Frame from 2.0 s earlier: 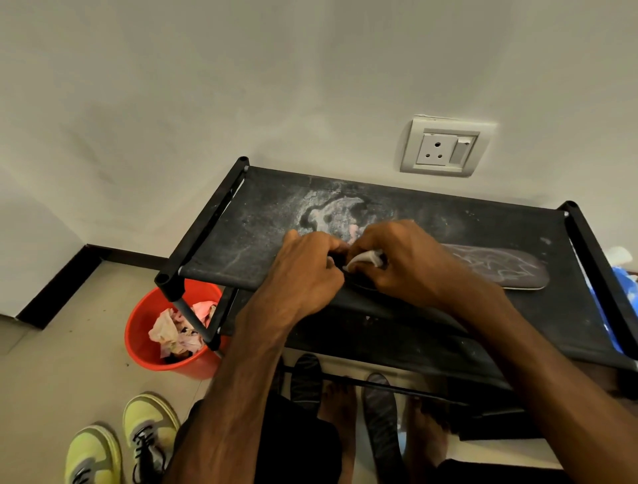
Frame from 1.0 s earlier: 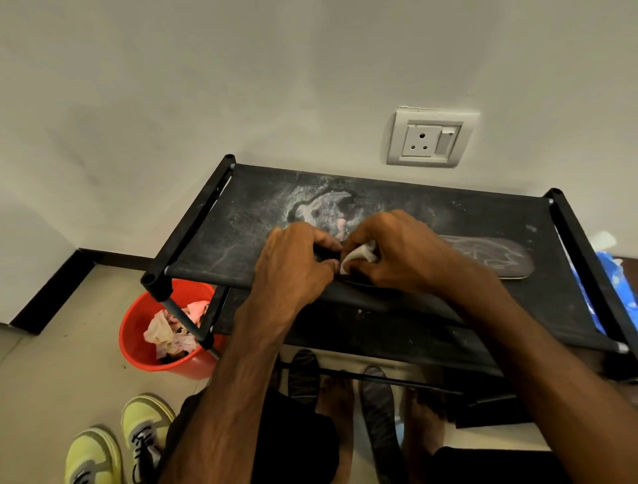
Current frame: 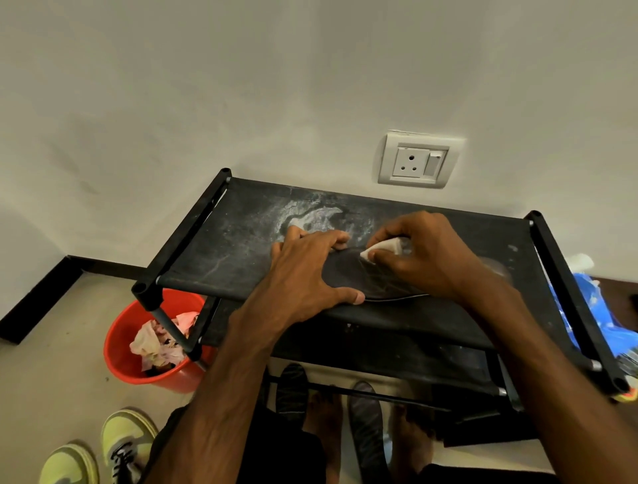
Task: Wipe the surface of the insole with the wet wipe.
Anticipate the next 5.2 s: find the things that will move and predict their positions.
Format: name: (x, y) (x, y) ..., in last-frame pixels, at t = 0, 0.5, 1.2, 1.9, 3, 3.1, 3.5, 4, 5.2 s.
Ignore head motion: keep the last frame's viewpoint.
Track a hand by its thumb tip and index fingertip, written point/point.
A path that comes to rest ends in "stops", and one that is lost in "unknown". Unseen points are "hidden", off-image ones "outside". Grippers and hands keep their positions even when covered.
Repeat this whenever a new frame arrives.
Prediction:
white wet wipe: (384, 248) (384, 247) (381, 244) (373, 251) (362, 248) (357, 254) (356, 249) (348, 249) (375, 283)
dark grey insole: (411, 274) (402, 268) (401, 268) (397, 281) stops
left hand: (366, 294)/(349, 234) (364, 294)/(342, 225) (374, 295)/(349, 215) (347, 287)/(338, 232) (345, 294)/(336, 245) (344, 294)/(334, 243) (346, 294)/(334, 242) (344, 294)/(329, 236) (345, 291)/(335, 243)
right hand: (373, 252)/(369, 247) (372, 252)/(368, 243) (369, 248)/(364, 240) (359, 254)/(354, 249) (353, 251)/(345, 246) (348, 259)/(338, 253) (347, 253)/(337, 247) (339, 254)/(328, 249) (364, 301)/(351, 297)

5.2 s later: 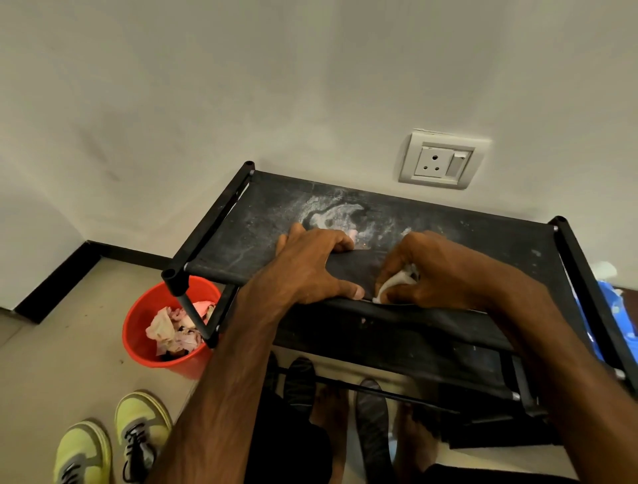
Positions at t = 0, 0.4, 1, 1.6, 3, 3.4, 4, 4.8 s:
white wet wipe: (397, 281) (365, 265) (396, 280) (378, 275) (398, 248) (385, 253) (387, 266) (384, 273)
left hand: (366, 288)/(356, 240) (365, 287)/(353, 239) (350, 289)/(349, 241) (352, 289)/(349, 241) (375, 297)/(364, 240) stops
right hand: (384, 298)/(372, 294) (357, 270)/(343, 267) (382, 294)/(370, 288) (367, 284)/(354, 279) (377, 250)/(377, 247) (374, 258)/(364, 255) (373, 272)/(367, 264) (375, 285)/(361, 282)

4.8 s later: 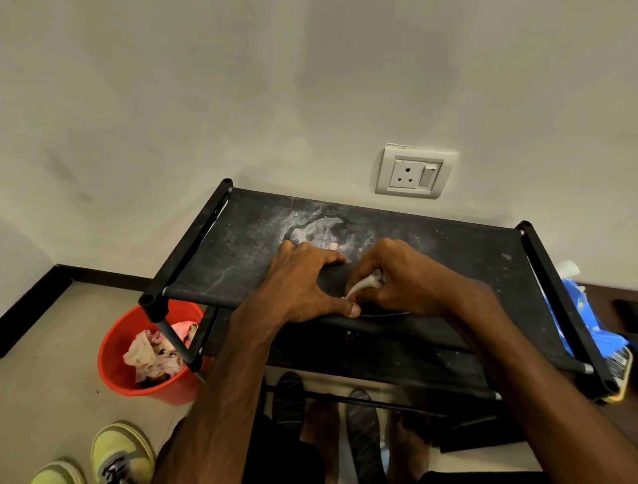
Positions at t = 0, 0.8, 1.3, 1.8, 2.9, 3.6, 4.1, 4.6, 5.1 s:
white wet wipe: (366, 284) (372, 284) (370, 254) (383, 252) (376, 264) (376, 262) (387, 289) (398, 278) (375, 285)
right hand: (358, 296)/(344, 294) (364, 295)/(356, 291) (366, 255)/(360, 248) (372, 254)/(365, 250) (370, 271)/(360, 268) (368, 271)/(363, 263) (375, 305)/(366, 301) (385, 289)/(378, 286) (371, 297)/(358, 294)

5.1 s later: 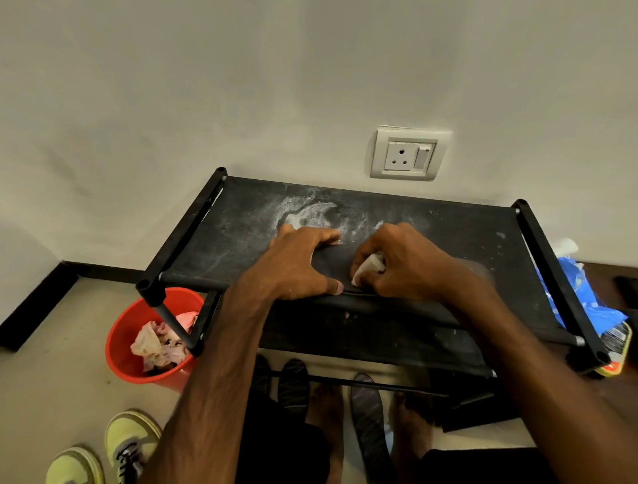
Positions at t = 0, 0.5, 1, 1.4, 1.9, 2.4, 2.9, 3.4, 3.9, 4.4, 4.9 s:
white wet wipe: (369, 266) (358, 259) (359, 253) (380, 232) (383, 230) (382, 233) (400, 226) (395, 229) (392, 235) (365, 245) (379, 239)
left hand: (343, 286)/(340, 228) (344, 286)/(339, 229) (343, 286)/(339, 229) (340, 280)/(340, 226) (360, 284)/(359, 249) (361, 278)/(359, 253) (379, 289)/(354, 218) (378, 291)/(353, 215) (378, 291)/(351, 225) stops
right hand: (364, 279)/(351, 276) (354, 267)/(341, 265) (352, 261)/(342, 252) (368, 233)/(364, 228) (370, 234)/(366, 227) (368, 235)/(365, 231) (391, 225)/(385, 220) (387, 229)/(378, 227) (387, 237)/(375, 236) (362, 252)/(348, 246) (374, 245)/(360, 240)

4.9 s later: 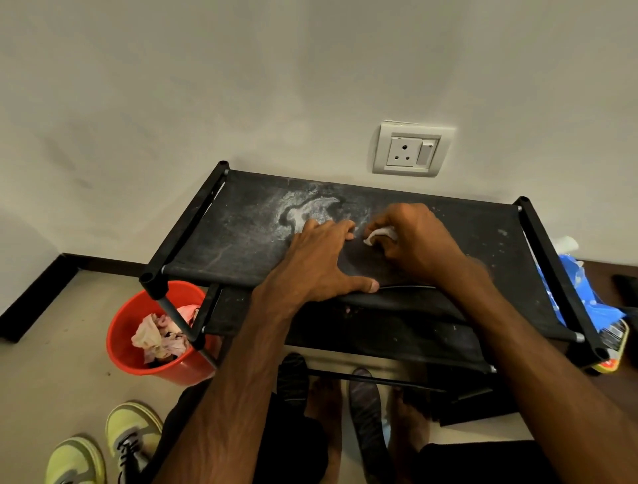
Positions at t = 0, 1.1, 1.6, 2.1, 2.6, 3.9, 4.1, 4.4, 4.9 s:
white wet wipe: (381, 234) (373, 235) (365, 240) (366, 239) (366, 239) (379, 256) (394, 271) (395, 251) (400, 265)
left hand: (379, 284)/(355, 225) (376, 285)/(347, 215) (377, 285)/(345, 217) (376, 284)/(349, 228) (377, 285)/(345, 218) (366, 287)/(346, 220) (368, 286)/(349, 225) (368, 286)/(346, 220) (368, 286)/(346, 220)
right hand: (376, 241)/(362, 235) (370, 239)/(356, 232) (364, 246)/(347, 238) (364, 246)/(347, 241) (363, 245)/(347, 240) (374, 266)/(359, 266) (381, 286)/(370, 284) (384, 264)/(373, 262) (388, 280)/(382, 277)

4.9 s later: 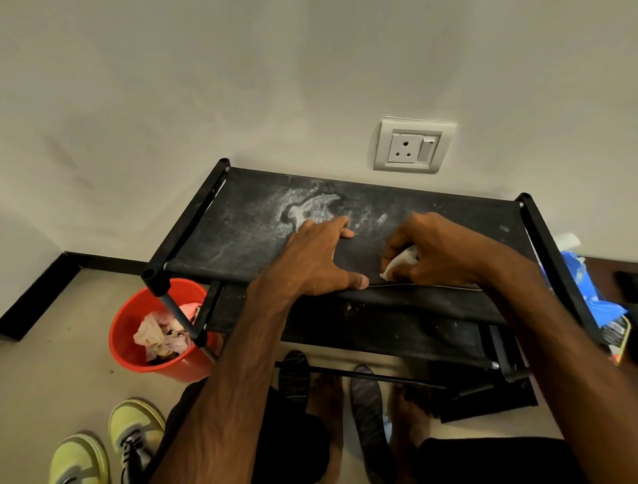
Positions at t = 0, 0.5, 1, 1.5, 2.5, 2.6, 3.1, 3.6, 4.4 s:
white wet wipe: (401, 261) (389, 257) (366, 238) (392, 261) (411, 217) (423, 211) (408, 228) (390, 239) (392, 242)
left hand: (369, 283)/(347, 217) (370, 284)/(349, 218) (368, 283)/(351, 222) (368, 285)/(349, 219) (366, 283)/(351, 220) (365, 284)/(351, 220) (380, 281)/(364, 223) (379, 282)/(359, 227) (379, 281)/(360, 227)
right hand: (389, 277)/(383, 273) (378, 270)/(370, 266) (357, 249)/(353, 239) (380, 276)/(375, 271) (400, 222)/(395, 215) (409, 213)/(406, 207) (395, 233)/(388, 228) (387, 247)/(372, 245) (386, 253)/(370, 249)

